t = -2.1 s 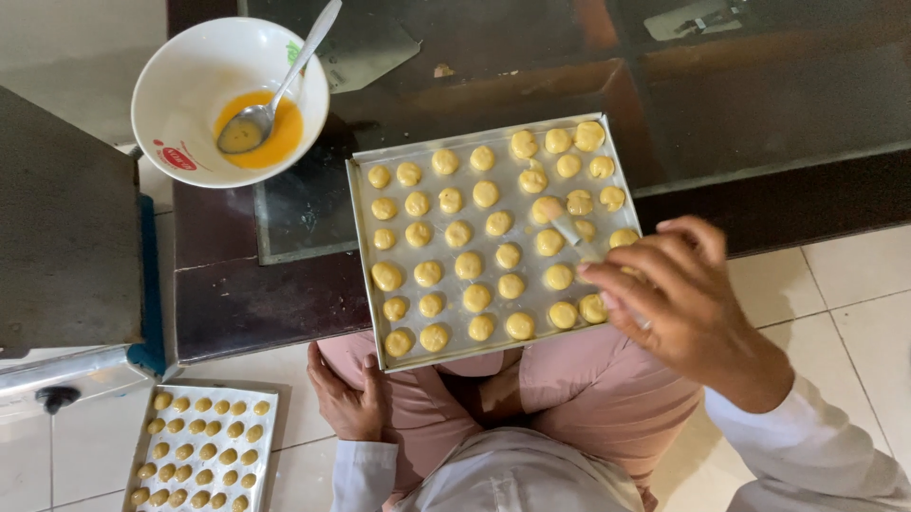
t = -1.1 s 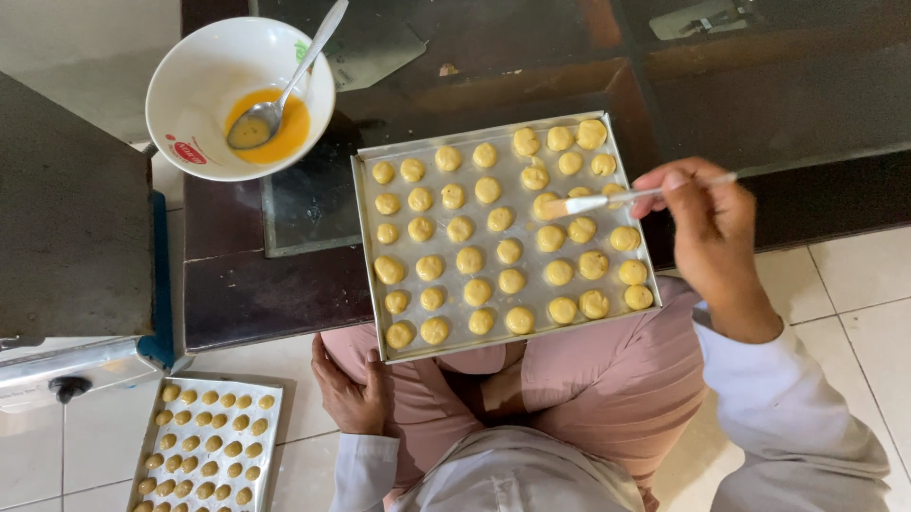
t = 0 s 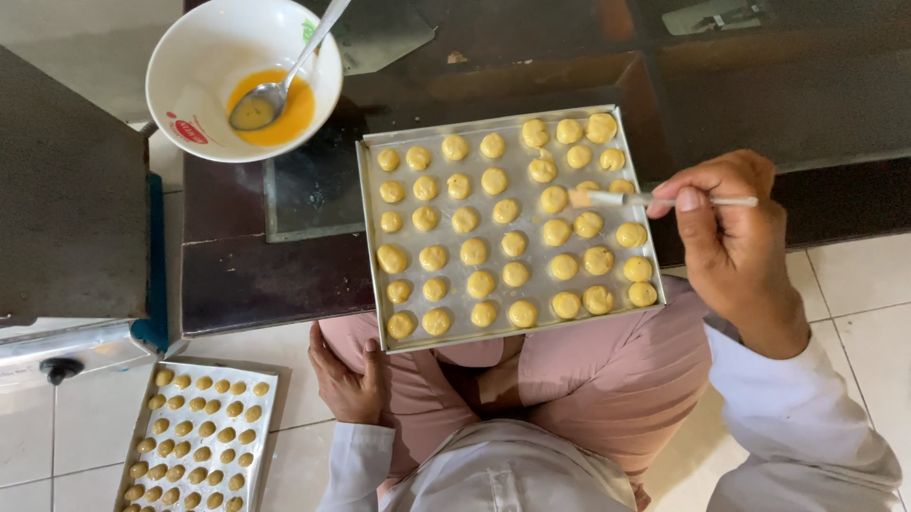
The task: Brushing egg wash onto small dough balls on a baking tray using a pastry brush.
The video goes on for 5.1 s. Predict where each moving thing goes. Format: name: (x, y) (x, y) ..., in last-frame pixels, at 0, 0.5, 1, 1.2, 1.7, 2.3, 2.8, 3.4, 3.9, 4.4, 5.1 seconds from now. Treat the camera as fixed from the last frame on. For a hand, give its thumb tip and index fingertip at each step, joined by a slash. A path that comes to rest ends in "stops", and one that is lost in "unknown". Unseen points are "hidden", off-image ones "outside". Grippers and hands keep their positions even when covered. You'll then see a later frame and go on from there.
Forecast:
small pastry brush with clear handle: (658, 199) (627, 237) (601, 229) (604, 259) (584, 184) (292, 75) (461, 62) (645, 293) (655, 295) (645, 286) (640, 293)
right hand: (680, 190)/(663, 196) (636, 240)/(624, 241) (608, 240)/(598, 231) (617, 275)/(600, 267) (597, 183)/(588, 175) (290, 68)/(285, 58) (489, 25)/(477, 44) (666, 326)/(649, 303) (666, 312)/(658, 306) (654, 298)/(648, 297) (653, 306)/(642, 306)

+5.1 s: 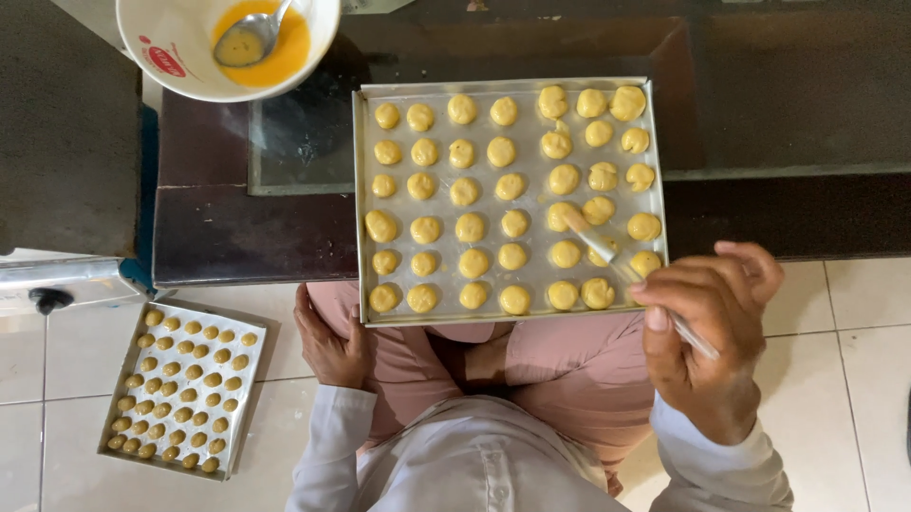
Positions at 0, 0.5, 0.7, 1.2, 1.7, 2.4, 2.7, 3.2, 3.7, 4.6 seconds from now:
small pastry brush with clear handle: (635, 282) (635, 326) (653, 319) (674, 300) (644, 312) (666, 301) (659, 317) (696, 321) (652, 367) (677, 331)
right hand: (647, 297)/(636, 295) (652, 353)/(639, 351) (670, 343)/(656, 343) (714, 310)/(685, 302) (664, 330)/(646, 329) (692, 297)/(676, 297) (683, 317)/(664, 320) (732, 314)/(698, 317) (669, 381)/(651, 382) (698, 339)/(686, 323)

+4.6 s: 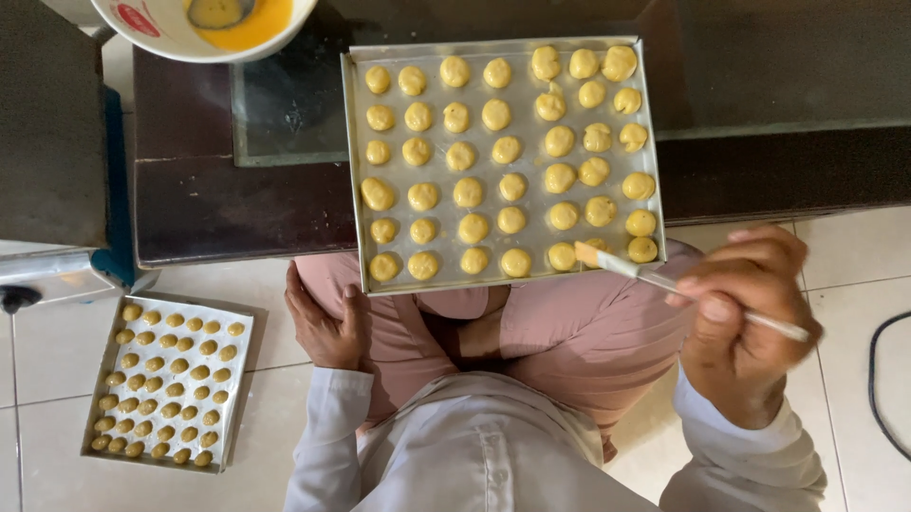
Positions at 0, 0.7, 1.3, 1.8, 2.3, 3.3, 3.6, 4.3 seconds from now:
small pastry brush with clear handle: (686, 290) outside outside outside (669, 102) (677, 77) (698, 99) (681, 123)
right hand: (708, 295)/(694, 282) outside outside outside (682, 122)/(666, 100) (695, 78)/(681, 80) (724, 101)/(698, 112) (701, 131)/(677, 138)

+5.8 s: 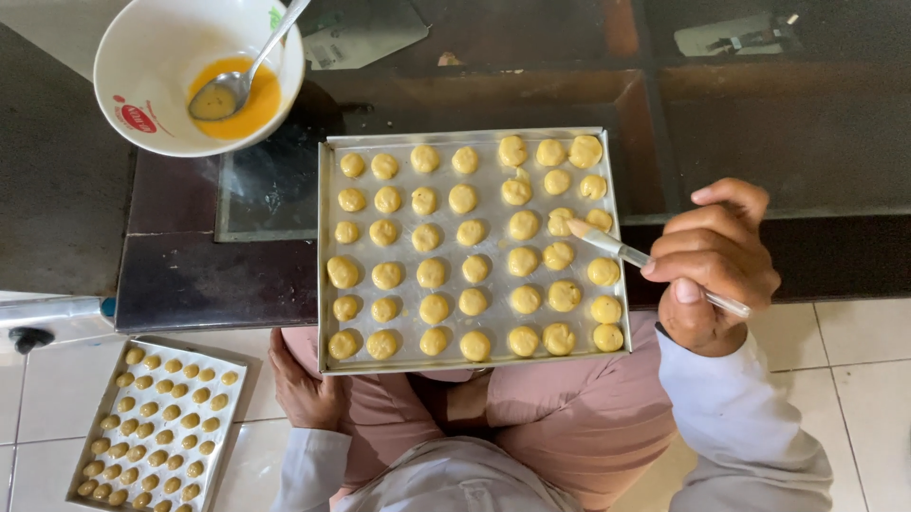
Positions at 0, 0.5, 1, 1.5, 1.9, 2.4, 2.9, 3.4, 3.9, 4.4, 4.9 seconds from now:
small pastry brush with clear handle: (653, 266) (664, 310) (637, 313) (629, 352) (634, 394) (644, 389) (627, 387) (688, 360) (662, 375) (643, 365) (655, 383)
right hand: (682, 277)/(656, 282) (699, 324)/(666, 324) (669, 337)/(644, 324) (649, 380)/(627, 367) (656, 425)/(628, 415) (676, 438)/(652, 403) (676, 440)/(647, 413) (748, 373)/(717, 364) (715, 372)/(686, 377) (688, 353)/(660, 352) (701, 388)/(673, 371)

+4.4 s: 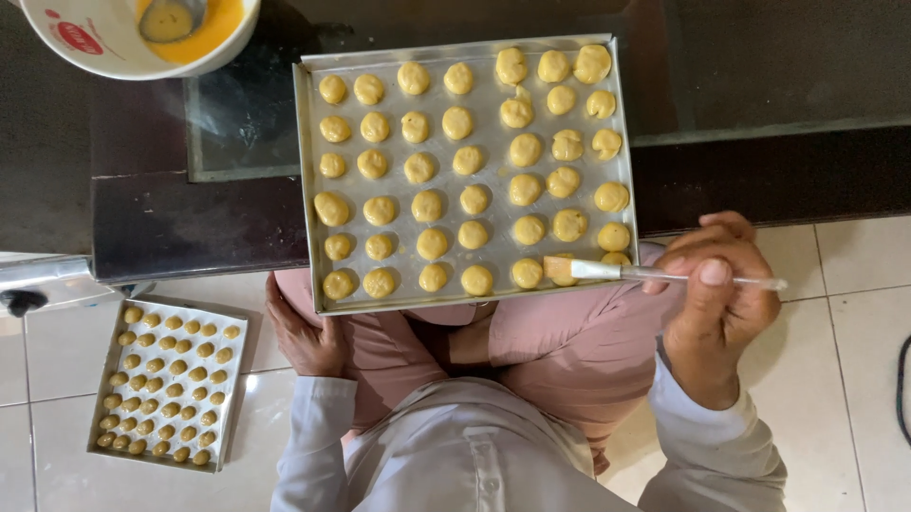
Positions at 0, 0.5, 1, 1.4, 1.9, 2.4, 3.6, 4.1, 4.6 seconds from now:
small pastry brush with clear handle: (660, 276) (673, 293) (706, 314) (662, 367) outside outside outside (660, 36) (695, 24)
right hand: (710, 257)/(678, 262) (726, 290)/(692, 280) (772, 330)/(719, 316) (702, 414)/(666, 387) outside outside outside (680, 31)/(649, 60) outside/(686, 38)

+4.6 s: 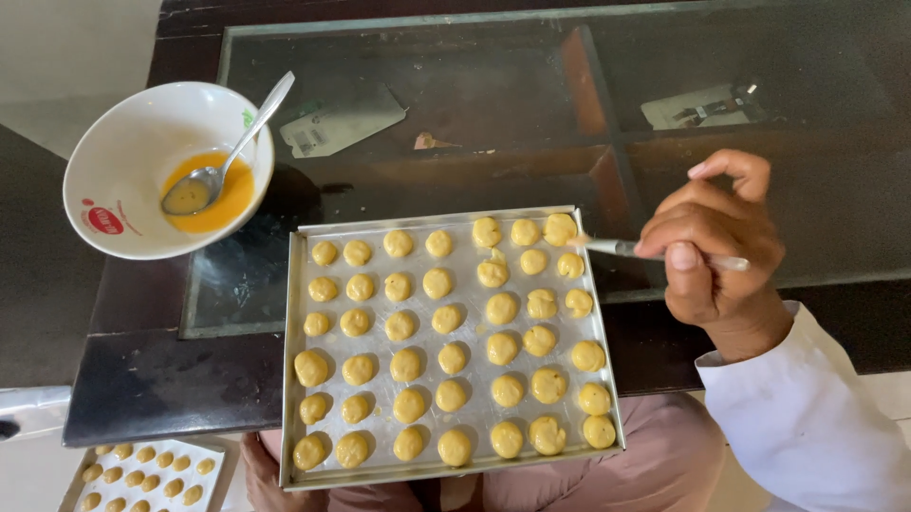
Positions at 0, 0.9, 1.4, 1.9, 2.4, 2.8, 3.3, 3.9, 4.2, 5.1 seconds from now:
small pastry brush with clear handle: (652, 252) (669, 283) (684, 293) (665, 234) (687, 266) (631, 385) (648, 409) (666, 469) (720, 377) (714, 406)
left hand: (327, 446)/(262, 422) (319, 440)/(257, 414) (311, 439)/(255, 413) stops
right hand: (671, 234)/(647, 256) (699, 280)/(668, 299) (715, 291)/(672, 307) (692, 186)/(664, 229) (710, 234)/(684, 267) (639, 416)/(633, 401) (662, 449)/(648, 422) outside/(676, 491) (791, 372)/(740, 368) (771, 422)/(743, 406)

